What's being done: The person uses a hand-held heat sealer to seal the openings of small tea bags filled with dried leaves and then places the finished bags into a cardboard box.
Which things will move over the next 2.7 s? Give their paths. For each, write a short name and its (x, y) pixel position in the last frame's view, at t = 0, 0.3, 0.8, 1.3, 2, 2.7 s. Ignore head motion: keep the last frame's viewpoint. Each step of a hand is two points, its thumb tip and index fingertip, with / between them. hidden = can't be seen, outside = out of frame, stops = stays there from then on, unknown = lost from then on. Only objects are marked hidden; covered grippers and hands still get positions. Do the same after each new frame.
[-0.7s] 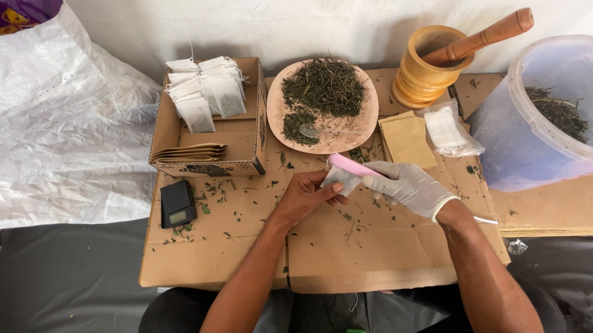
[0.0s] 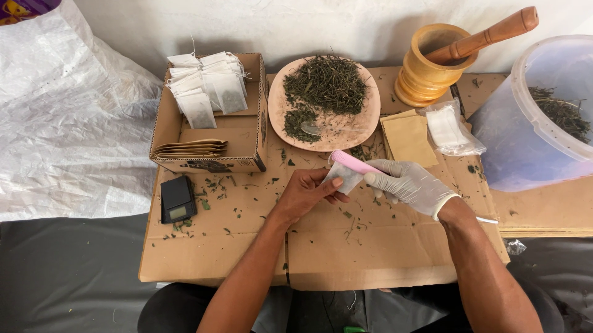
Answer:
right hand: (362, 175)/(358, 166) (362, 174)/(359, 163) (360, 177)/(365, 158) (358, 177)/(362, 155) stops

